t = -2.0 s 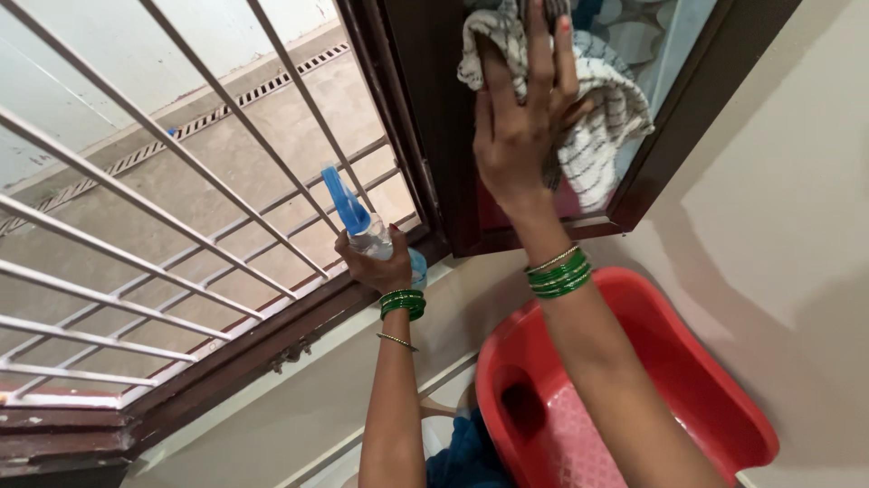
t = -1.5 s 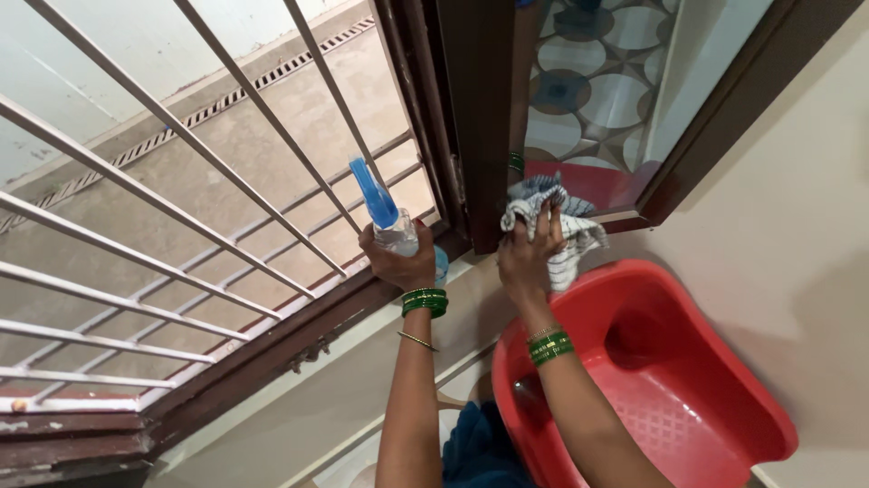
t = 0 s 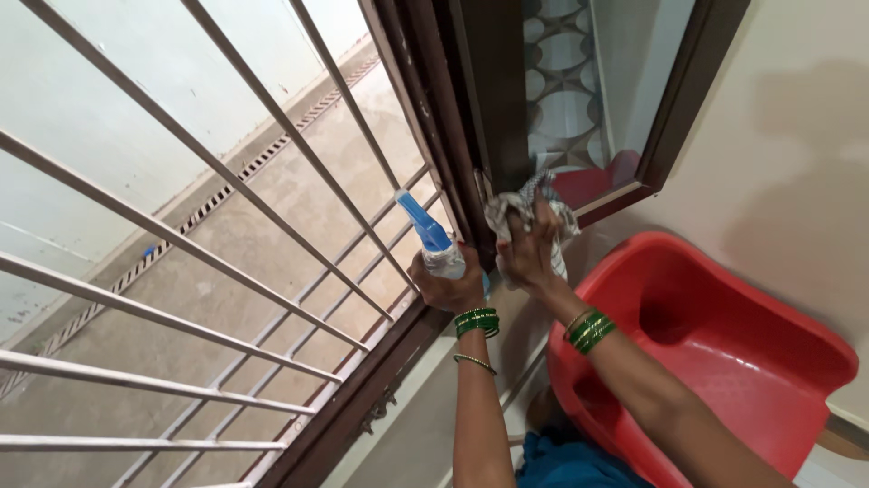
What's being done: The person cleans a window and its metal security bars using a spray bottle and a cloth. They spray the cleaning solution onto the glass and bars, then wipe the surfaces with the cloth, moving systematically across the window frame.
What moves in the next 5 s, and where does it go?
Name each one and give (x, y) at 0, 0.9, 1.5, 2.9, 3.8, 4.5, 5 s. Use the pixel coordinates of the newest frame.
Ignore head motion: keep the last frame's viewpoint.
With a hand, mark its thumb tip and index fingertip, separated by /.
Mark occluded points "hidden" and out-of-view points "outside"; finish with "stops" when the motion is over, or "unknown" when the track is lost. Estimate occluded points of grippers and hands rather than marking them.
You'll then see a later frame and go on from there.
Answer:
white checked cloth: (532, 221) (528, 180) (548, 34) outside (650, 150) (582, 104) (573, 202)
right hand: (500, 240)/(507, 204) (482, 177)/(485, 167) (467, 18)/outside outside (611, 166)/(629, 136) (529, 124)/(519, 111) (538, 230)/(537, 215)

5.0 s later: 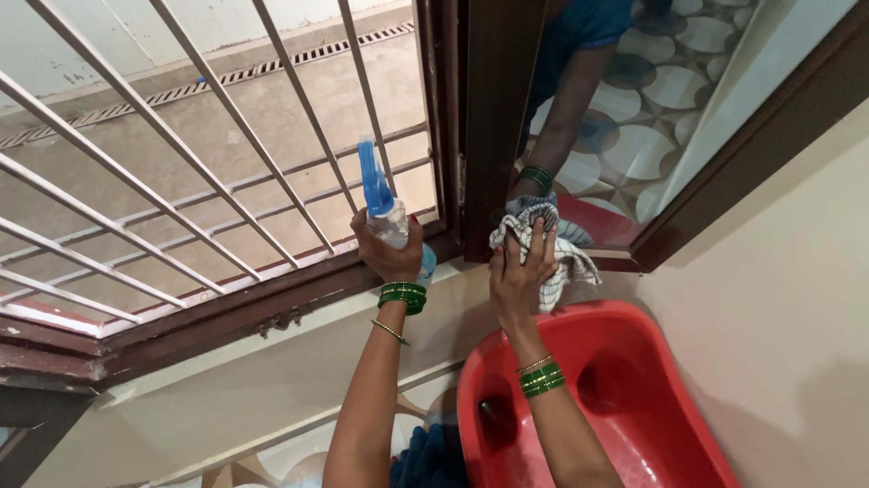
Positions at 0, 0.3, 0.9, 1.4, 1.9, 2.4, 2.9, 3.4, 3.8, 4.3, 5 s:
white checked cloth: (546, 244) (538, 186) (509, 260) (657, 259) (565, 264) (554, 256) (813, 111) (688, 235) (653, 245) (743, 38) (530, 260)
right hand: (498, 250)/(506, 236) (485, 188)/(492, 172) (474, 264)/(476, 256) (637, 252)/(679, 250) (538, 263)/(566, 269) (530, 264)/(563, 252) (744, 74)/(858, 63) (638, 217)/(697, 217) (616, 238)/(643, 229) (606, 3)/outside (495, 264)/(502, 249)

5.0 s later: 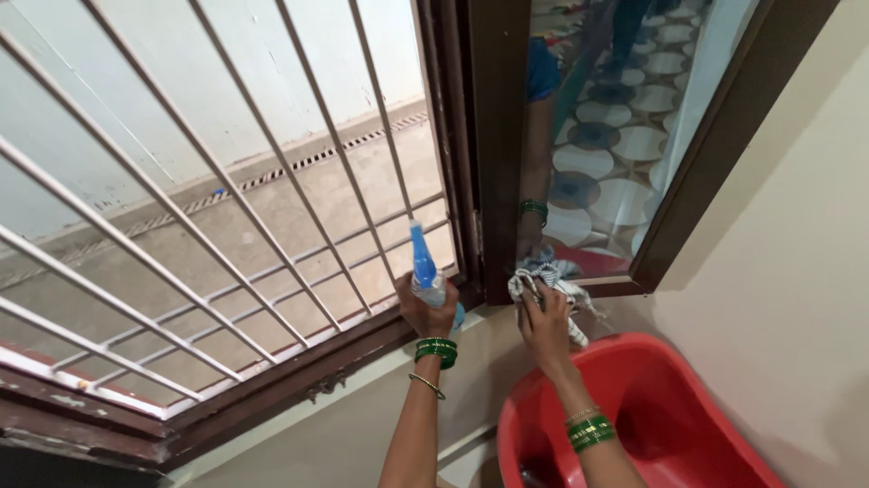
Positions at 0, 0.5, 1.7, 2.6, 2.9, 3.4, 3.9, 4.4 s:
spray bottle with blue nozzle: (429, 287) (386, 314) (349, 331) (346, 336) (347, 326) (358, 323) (347, 326) (346, 330)
white checked cloth: (550, 294) (474, 135) (459, 237) (455, 223) (443, 271) (378, 177) (382, 189) (374, 182)
left hand: (447, 279)/(416, 271) (405, 307)/(368, 303) (368, 324)/(332, 316) (367, 327)/(328, 319) (368, 318)/(331, 313) (372, 318)/(329, 311) (365, 320)/(319, 318) (363, 322)/(320, 322)
right hand: (520, 303)/(523, 288) (440, 140)/(449, 118) (462, 239)/(475, 229) (442, 253)/(444, 228) (437, 281)/(446, 257) (358, 168)/(360, 154) (373, 184)/(374, 160) (359, 176)/(361, 160)

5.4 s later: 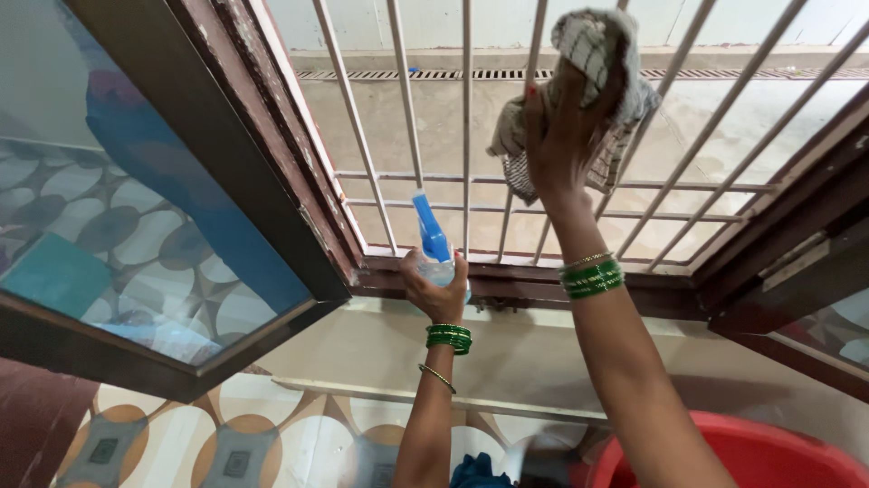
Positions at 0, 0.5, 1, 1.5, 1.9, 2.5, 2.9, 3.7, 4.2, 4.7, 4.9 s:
spray bottle with blue nozzle: (437, 263) (422, 257) (401, 256) (402, 255) (399, 256) (399, 261) (401, 258) (401, 255) (399, 257) stops
white checked cloth: (577, 102) (561, 148) (524, 181) (448, 101) (460, 109) (468, 169) (447, 95) (447, 141) (443, 153) (446, 158) (453, 185)
left hand: (458, 253)/(419, 249) (445, 254)/(406, 239) (421, 253)/(386, 236) (424, 257)/(387, 236) (419, 253)/(383, 236) (423, 261)/(384, 240) (425, 259)/(387, 239) (421, 252)/(384, 233) (420, 258)/(382, 237) stops
right hand: (542, 92)/(583, 56) (548, 145)/(578, 128) (518, 184)/(533, 166) (431, 91)/(444, 73) (454, 93)/(461, 80) (457, 173)/(462, 152) (409, 59)/(432, 31) (407, 138)/(413, 135) (405, 151)/(410, 148) (408, 166)/(411, 154) (420, 201)/(424, 187)

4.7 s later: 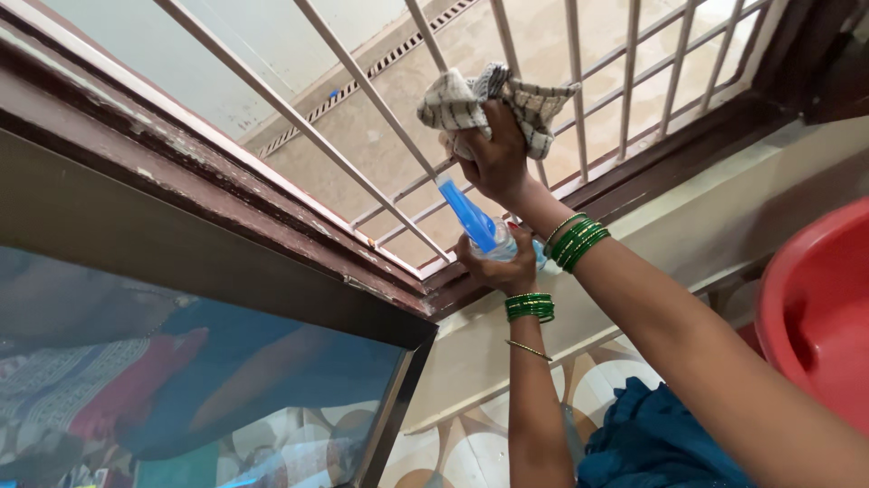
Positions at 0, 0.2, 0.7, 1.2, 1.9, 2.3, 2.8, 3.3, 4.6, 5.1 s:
spray bottle with blue nozzle: (492, 240) (495, 241) (512, 262) (485, 241) (451, 233) (453, 231) (454, 231) (456, 233) (448, 387) (420, 460)
white checked cloth: (492, 108) (505, 133) (502, 169) (477, 56) (462, 93) (468, 109) (474, 113) (471, 95) (458, 204) (371, 226)
left hand: (512, 225)/(466, 229) (515, 227)/(469, 230) (537, 244)/(490, 246) (495, 227)/(455, 242) (464, 217)/(423, 236) (463, 214)/(424, 232) (464, 214)/(427, 232) (470, 215)/(431, 234) (451, 362)/(423, 398) (433, 430)/(387, 485)
right hand: (455, 142)/(454, 128) (480, 171)/(478, 155) (476, 209)/(475, 194) (417, 80)/(412, 67) (427, 100)/(420, 90) (455, 119)/(451, 96) (449, 91)/(443, 80) (456, 91)/(449, 72) (454, 221)/(410, 205) (366, 283)/(345, 236)

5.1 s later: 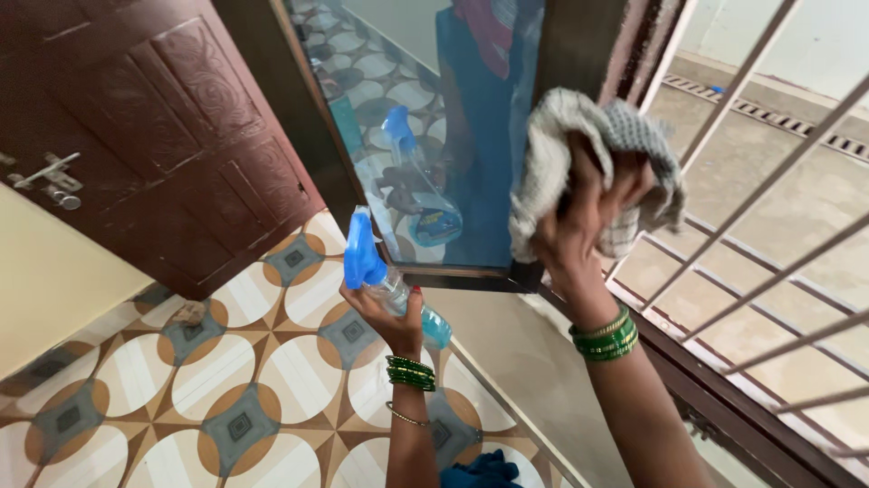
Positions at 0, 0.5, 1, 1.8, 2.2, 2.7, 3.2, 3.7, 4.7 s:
spray bottle with blue nozzle: (388, 286) (364, 298) (359, 293) (350, 281) (348, 277) (338, 268) stops
white checked cloth: (595, 165) (586, 196) (598, 213) (528, 288) (527, 195) (469, 210) (461, 267) (576, 137) (550, 296)
brown-framed glass window shutter: (428, 136) (465, 149) (459, 147) (511, 136) (447, 109) (481, 120) (476, 110) (403, 91) (463, 132)
left hand: (414, 291)/(364, 263) (392, 297)/(335, 274) (387, 297)/(336, 263) (359, 299)/(363, 259) (354, 296)/(355, 258) (344, 286)/(352, 245) (341, 280)/(354, 245) (347, 284)/(350, 247) (353, 285)/(354, 241)
right hand: (535, 183)/(578, 145) (549, 202)/(573, 186) (546, 217)/(565, 196) (491, 272)/(526, 261) (483, 194)/(520, 157) (408, 210)/(415, 189) (419, 272)/(426, 250) (509, 90)/(505, 37) (503, 280)/(534, 256)

